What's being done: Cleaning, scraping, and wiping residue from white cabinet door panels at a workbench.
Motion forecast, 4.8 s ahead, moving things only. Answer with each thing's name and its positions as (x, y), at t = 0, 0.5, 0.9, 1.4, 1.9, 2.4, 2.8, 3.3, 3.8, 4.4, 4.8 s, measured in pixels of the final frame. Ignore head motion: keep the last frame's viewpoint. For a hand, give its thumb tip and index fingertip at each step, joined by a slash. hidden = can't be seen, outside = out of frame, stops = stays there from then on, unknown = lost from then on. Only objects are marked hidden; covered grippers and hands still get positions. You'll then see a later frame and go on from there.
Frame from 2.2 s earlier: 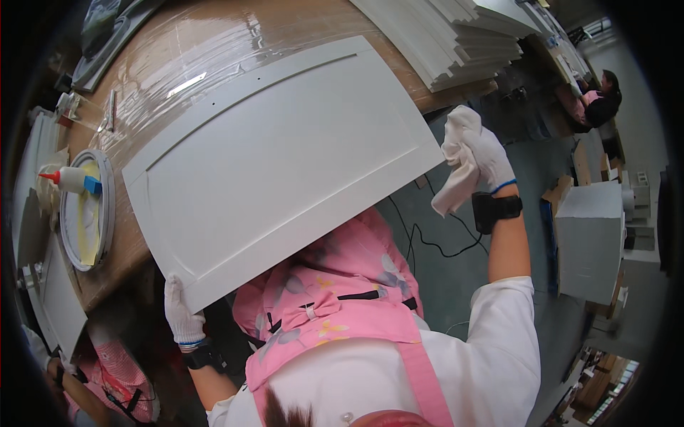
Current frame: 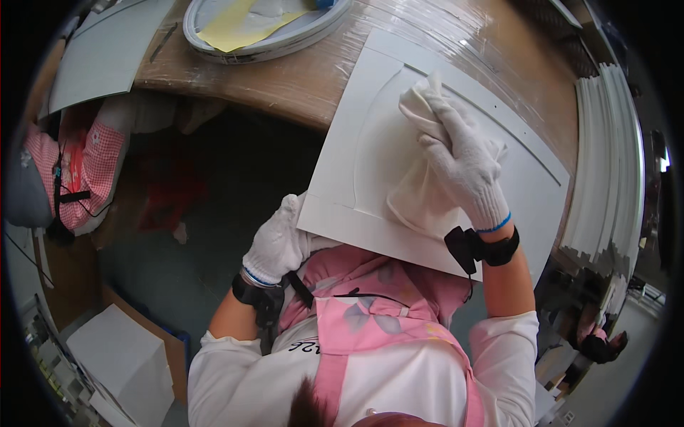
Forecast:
white cabinet door panel: (433, 160) (449, 165) (453, 164) (448, 162) (443, 149) (442, 149) (443, 145) (444, 144) (443, 147) (436, 158) (432, 161)
off-white wiping cloth: (430, 165) (428, 108) (428, 121) (486, 168) (514, 160) stops
metal scraper blade: (473, 54) (473, 54) (473, 54) (473, 54) (472, 58) (434, 43) (376, 73) (377, 72) (380, 65) (370, 199) (356, 200)
left hand: (282, 194)/(327, 187) (313, 206)/(330, 196) (318, 203)/(327, 189) (312, 204)/(321, 187) (319, 199)/(329, 191) (321, 195)/(333, 187) (331, 197)/(342, 193) (333, 197)/(342, 194) (333, 198)/(342, 195) (325, 210)/(341, 203) (323, 208)/(339, 202)
right hand: (413, 153)/(413, 111) (379, 110)/(385, 76) (394, 126)/(390, 92) (491, 70)/(496, 62) (478, 61)/(479, 58) (444, 53)/(438, 60) (393, 81)/(386, 68) (390, 79)/(383, 66) (390, 79)/(383, 66) (392, 209)/(372, 185) (379, 214)/(360, 193)

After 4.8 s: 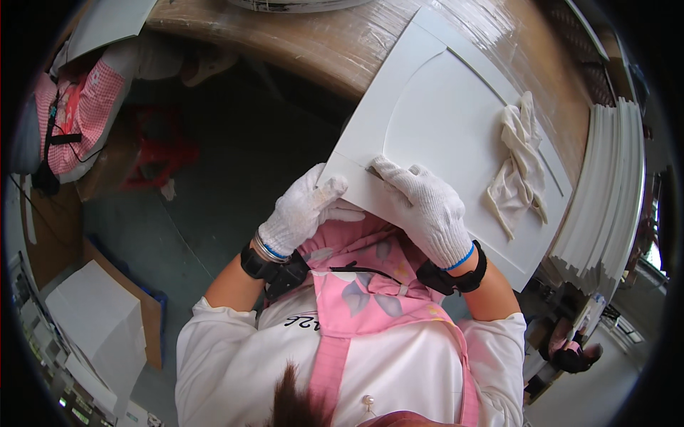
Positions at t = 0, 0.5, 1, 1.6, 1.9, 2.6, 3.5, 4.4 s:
white cabinet door panel: (454, 146) (451, 144) (450, 143) (450, 146) (451, 145) (451, 147) (449, 147) (447, 133)
metal scraper blade: (374, 171) (375, 171) (373, 168) (368, 165) (368, 165) (361, 164) (353, 165) (387, 178)
left hand: (338, 175)/(351, 171) (338, 172)/(351, 167) (336, 170)/(349, 167) (338, 171)/(351, 168) (338, 171)/(352, 168) (338, 171)/(353, 169) (336, 172)/(350, 170) (334, 180)/(336, 188)
right hand: (395, 189)/(378, 165) (396, 190)/(380, 166) (397, 188)/(384, 167) (392, 185)/(377, 162) (394, 186)/(376, 162) (388, 184)/(370, 158) (377, 181)/(361, 157) (408, 202)/(403, 185)

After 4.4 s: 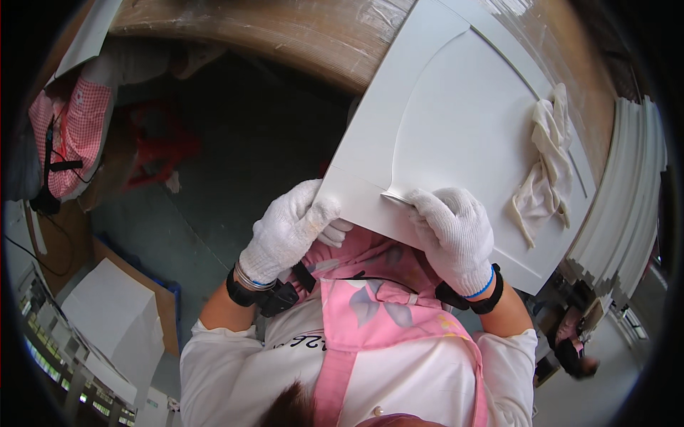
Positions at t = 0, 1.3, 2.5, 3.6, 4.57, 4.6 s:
white cabinet door panel: (470, 137) (473, 138) (468, 146) hidden (471, 160) (472, 162)
metal scraper blade: (397, 200) (420, 167) (426, 200) hidden (373, 213) (373, 213)
left hand: (335, 198)/(340, 197) (341, 199)/(330, 177) (290, 181)/(297, 165) unknown
right hand: (421, 217)/(416, 199) (422, 193)/(425, 175) (437, 216)/(438, 202) (373, 219)/(336, 207) (393, 241)/(362, 234) (405, 235)/(378, 224)

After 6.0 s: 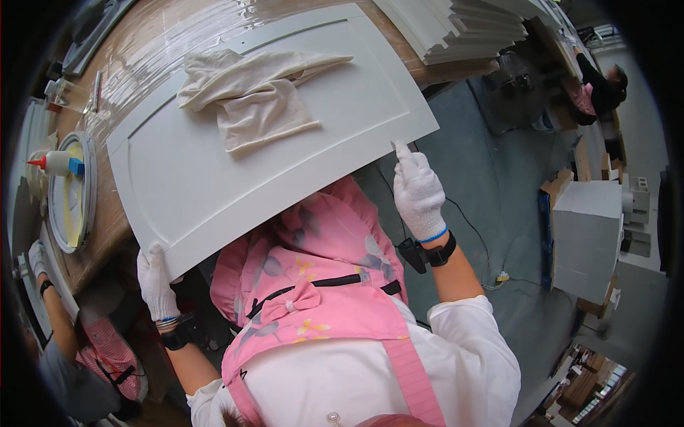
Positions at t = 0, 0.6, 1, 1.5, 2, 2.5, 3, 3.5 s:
white cabinet door panel: (262, 126) (264, 128) (259, 132) (252, 137) (259, 130) (265, 129) (269, 136) (261, 132)
metal scraper blade: (395, 146) (347, 171) (315, 182) (309, 186) (389, 124) (430, 123) (463, 124) (281, 182)
left hand: (153, 243)/(156, 240) (151, 243)/(155, 240) (150, 243)/(157, 240) (150, 245)/(159, 240) (148, 248)/(156, 244) (139, 249)/(149, 249) (138, 249)/(149, 249) (149, 253)/(158, 250)
right hand: (400, 171)/(398, 142) (368, 195)/(357, 163) (334, 208)/(317, 178) (330, 209)/(309, 179) (393, 142)/(392, 121) (432, 140)/(433, 126) (461, 134)/(464, 124) (312, 200)/(293, 181)

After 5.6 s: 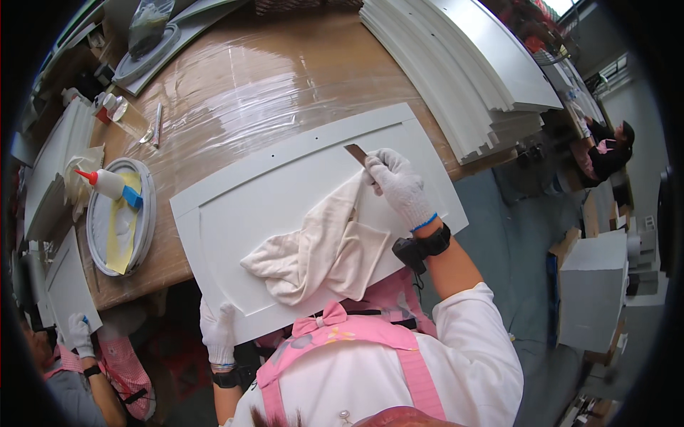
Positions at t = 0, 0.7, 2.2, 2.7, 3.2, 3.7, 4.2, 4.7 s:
white cabinet door panel: (315, 219) (310, 229) (313, 235) (305, 240) (294, 236) (284, 235) stops
metal scraper blade: (357, 154) (390, 116) (247, 168) (229, 173) (260, 160) (205, 185) (199, 204) (160, 239)
left hand: (226, 303)/(214, 285) (225, 320)/(228, 309) (230, 318)/(236, 313) (235, 318)/(241, 314) (241, 318)/(248, 313) stops
right hand: (361, 165)/(356, 171) (397, 128)/(395, 117) (277, 179)/(272, 161) (253, 191)/(249, 168) (270, 182)/(271, 152) (223, 203)/(219, 172) (226, 217)/(217, 190) (192, 236)/(183, 211)

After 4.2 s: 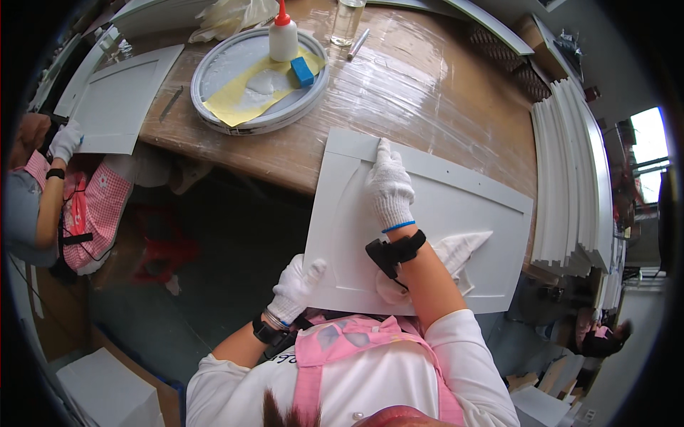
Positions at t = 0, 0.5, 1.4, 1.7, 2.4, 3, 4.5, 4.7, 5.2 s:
white cabinet door panel: (417, 222) (413, 225) (412, 224) (414, 225) (419, 232) (412, 238) (416, 236) stops
off-white wiping cloth: (438, 264) (438, 264) (438, 264) (438, 264) (438, 264) (438, 264) (463, 223) (456, 221) (451, 222)
metal scraper blade: (383, 141) (315, 133) (320, 129) (314, 134) (279, 185) (445, 118) stops
left hand: (323, 264)/(319, 263) (325, 263)/(315, 265) (322, 263)/(315, 264) (322, 263)/(313, 264) (318, 263)/(309, 262) (308, 263)/(305, 266) stops
right hand: (375, 169)/(383, 141) (330, 157)/(337, 130) (328, 153)/(334, 126) (323, 155)/(328, 126) (311, 198)/(295, 181) (399, 215)/(399, 176) (461, 180)/(465, 169) (461, 181)/(472, 163) (455, 182)/(471, 167)

